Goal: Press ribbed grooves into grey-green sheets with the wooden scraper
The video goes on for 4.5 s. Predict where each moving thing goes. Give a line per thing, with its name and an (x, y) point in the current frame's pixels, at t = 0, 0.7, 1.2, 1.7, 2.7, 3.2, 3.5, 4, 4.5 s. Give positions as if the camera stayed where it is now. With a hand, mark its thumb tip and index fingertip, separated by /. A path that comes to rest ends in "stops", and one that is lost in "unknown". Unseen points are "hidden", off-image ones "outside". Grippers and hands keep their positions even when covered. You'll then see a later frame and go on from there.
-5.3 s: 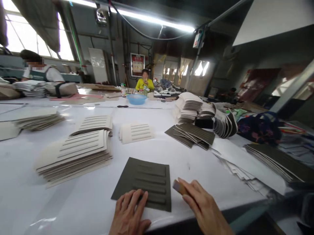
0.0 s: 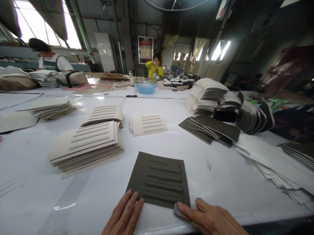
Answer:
wooden scraper with grey tip: (181, 211) (190, 181) (143, 176) (157, 180) (187, 188) (149, 170) (146, 174) (142, 180) (190, 184)
ribbed grey-green sheet: (159, 181) (159, 180) (157, 180) (159, 191) stops
left hand: (145, 234)/(142, 202) (166, 222)/(165, 197) (164, 215)/(166, 197) (166, 218)/(165, 206) (162, 214)/(165, 200) (160, 218)/(160, 199) (156, 221)/(157, 204) (154, 217)/(156, 204) (165, 203)/(174, 190)
right hand: (189, 217)/(172, 206) (195, 184)/(185, 177) (150, 178)/(146, 176) unknown

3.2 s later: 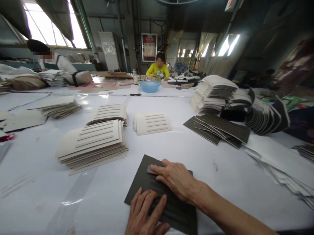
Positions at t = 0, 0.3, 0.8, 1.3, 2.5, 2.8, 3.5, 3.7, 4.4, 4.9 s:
wooden scraper with grey tip: (153, 170) (150, 174) (146, 181) (196, 186) (178, 174) (161, 169) (195, 183) (183, 175) (195, 199) (160, 179)
left hand: (164, 219)/(165, 200) (160, 222)/(162, 205) (158, 218)/(160, 205) (169, 204)/(178, 191) (174, 208)/(179, 192) (174, 206)/(179, 192) (174, 204)/(180, 188) (180, 205)/(179, 188) (175, 208)/(177, 187) (172, 211)/(172, 194)

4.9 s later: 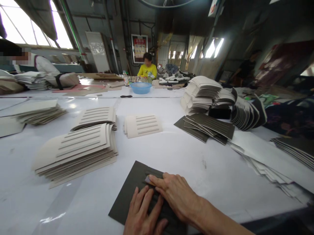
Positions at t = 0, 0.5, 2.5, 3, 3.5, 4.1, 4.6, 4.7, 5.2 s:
wooden scraper with grey tip: (151, 181) (138, 174) (182, 221) (165, 198) (176, 175) (175, 184) (175, 191) (171, 185) (178, 167)
ribbed grey-green sheet: (149, 199) (149, 199) (153, 199) (151, 196) (153, 196) (151, 195) (164, 196) (164, 196) (159, 196)
left hand: (162, 213)/(163, 197) (156, 213)/(162, 198) (153, 199)/(160, 188) (153, 200)/(156, 193) (149, 206)/(159, 192) (156, 202)/(160, 185) (173, 210)/(167, 186) (174, 212)/(167, 187) (147, 197)/(160, 185)
right hand: (164, 196)/(152, 182) (146, 180)/(140, 175) (189, 230)/(176, 205) (169, 203)/(160, 189) (185, 178)/(176, 169) unknown

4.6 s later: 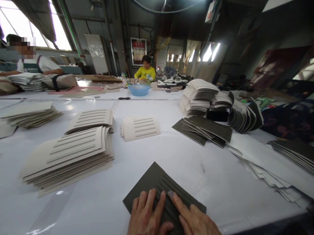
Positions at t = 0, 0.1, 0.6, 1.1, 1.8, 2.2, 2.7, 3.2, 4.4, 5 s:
wooden scraper with grey tip: (173, 198) (168, 192) (176, 172) (163, 175) (162, 154) (182, 182) (179, 208) (200, 228) (176, 189) (156, 221)
ribbed grey-green sheet: (162, 204) (162, 203) (157, 203) (154, 201) (149, 192) (150, 193) (150, 194) (152, 184) (150, 189) (149, 188)
left hand: (171, 219)/(164, 193) (172, 221)/(164, 193) (144, 205)/(158, 192) (141, 210)/(155, 194) (144, 186)/(149, 182) (143, 202)/(147, 180) (145, 200)/(148, 180) (144, 193)/(148, 177) (145, 194)/(151, 179) (142, 190)/(151, 179)
right hand: (184, 213)/(170, 193) (179, 207)/(166, 189) (182, 177)/(172, 166) (169, 177)/(160, 170) (158, 165)/(158, 156) (195, 196)/(186, 176) (198, 221)/(178, 202) outside/(192, 214) (188, 201)/(176, 184) (167, 230)/(152, 212)

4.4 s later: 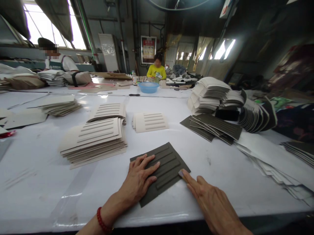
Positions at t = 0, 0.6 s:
wooden scraper with grey tip: (183, 175) (165, 197)
right hand: (194, 185)/(183, 170) (174, 206)/(161, 190)

